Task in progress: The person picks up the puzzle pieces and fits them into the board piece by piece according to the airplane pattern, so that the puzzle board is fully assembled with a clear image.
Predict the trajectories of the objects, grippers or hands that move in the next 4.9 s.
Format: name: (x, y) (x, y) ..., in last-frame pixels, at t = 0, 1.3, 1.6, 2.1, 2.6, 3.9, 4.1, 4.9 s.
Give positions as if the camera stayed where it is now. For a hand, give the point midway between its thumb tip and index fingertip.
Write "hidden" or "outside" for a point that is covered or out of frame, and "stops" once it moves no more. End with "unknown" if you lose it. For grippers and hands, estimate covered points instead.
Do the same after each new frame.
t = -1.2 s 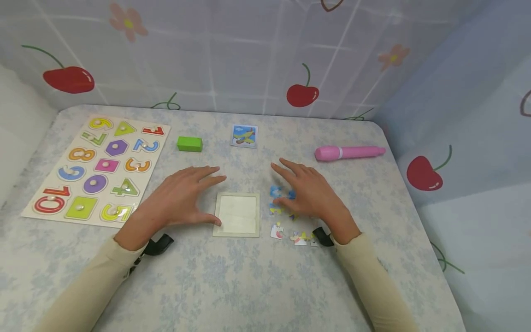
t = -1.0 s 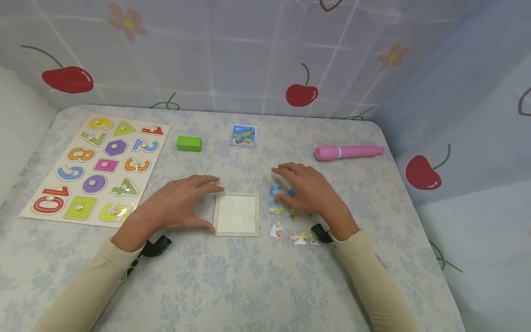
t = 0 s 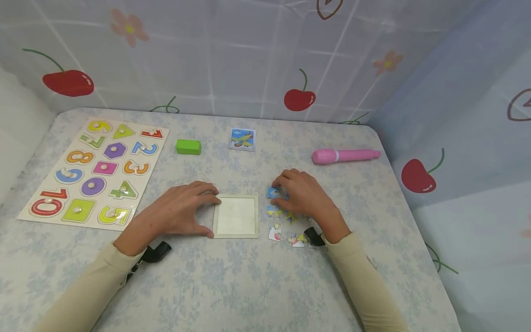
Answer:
blue sky corner puzzle piece: (272, 193) (234, 202) (227, 203) stops
right hand: (275, 196) (236, 204) (230, 205) (227, 207) (236, 203) (291, 197) (294, 198) (286, 197)

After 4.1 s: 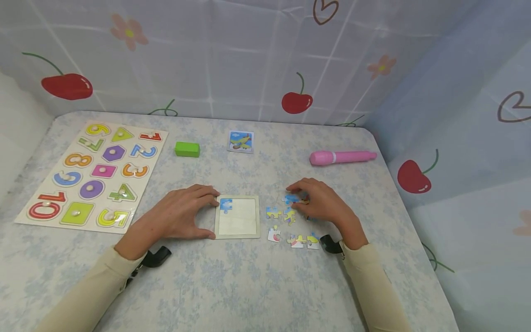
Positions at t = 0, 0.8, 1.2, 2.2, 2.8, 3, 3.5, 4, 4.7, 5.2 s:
blue sky edge puzzle piece: (291, 198) (282, 196) (270, 196) (241, 202) stops
right hand: (292, 199) (285, 198) (273, 197) (244, 204) (241, 205) (240, 206) (240, 207) (239, 207) (238, 208) (253, 202)

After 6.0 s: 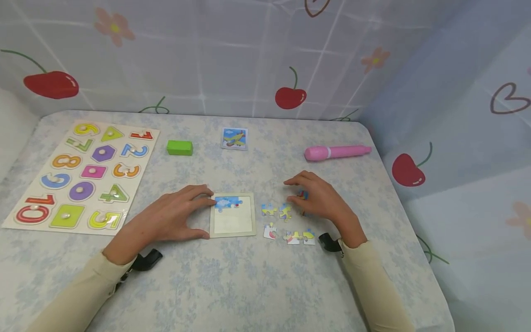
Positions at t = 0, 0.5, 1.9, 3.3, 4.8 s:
puzzle piece with red airplane tail: (304, 195) (304, 195) (294, 193) (253, 195) (245, 203)
right hand: (289, 193) (300, 195) (293, 195) (254, 198) (246, 207)

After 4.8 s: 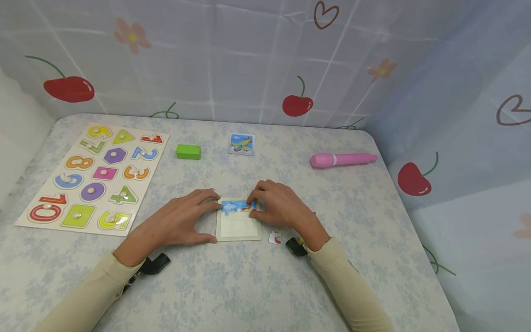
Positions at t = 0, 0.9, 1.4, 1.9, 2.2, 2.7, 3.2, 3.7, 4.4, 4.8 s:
blue and yellow edge puzzle piece: (273, 214) (273, 214) (273, 214) (273, 214) (273, 214) (268, 210) (257, 207) (246, 207) (233, 215) (229, 218)
right hand: (252, 211) (266, 208) (273, 211) (275, 216) (275, 216) (270, 211) (259, 207) (248, 208) (234, 216) (231, 219)

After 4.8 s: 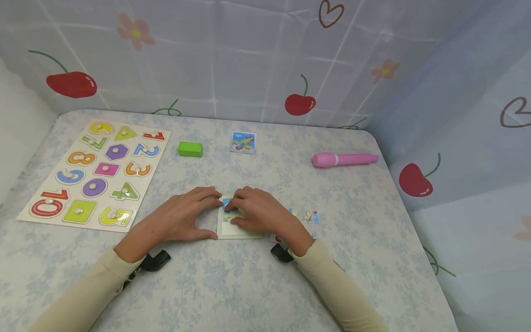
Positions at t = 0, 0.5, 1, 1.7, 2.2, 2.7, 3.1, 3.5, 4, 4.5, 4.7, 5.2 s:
yellow airplane body puzzle piece: hidden (292, 213) (292, 213) (292, 213) (292, 213) (292, 213) (292, 213) (292, 213) (292, 218) (289, 216) (285, 214) (276, 209)
right hand: (232, 217) (230, 218) (231, 219) (247, 208) (263, 207) (277, 208) (284, 212) (290, 218) (293, 222) (290, 219) (287, 217) (278, 213)

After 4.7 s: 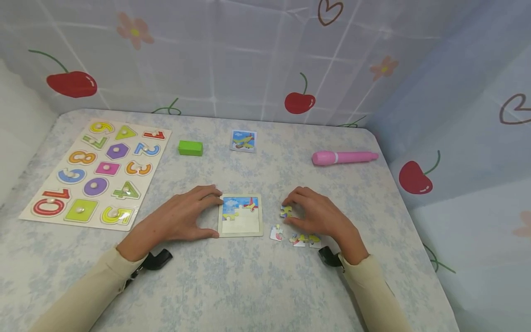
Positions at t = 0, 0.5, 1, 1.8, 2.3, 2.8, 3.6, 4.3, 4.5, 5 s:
yellow airplane body puzzle piece: (285, 212) (277, 207) (266, 205) (250, 210) (243, 213) stops
right hand: (287, 215) (278, 211) (268, 209) (250, 213) (243, 217) (241, 217) (245, 213) (271, 203) (278, 202) (295, 203)

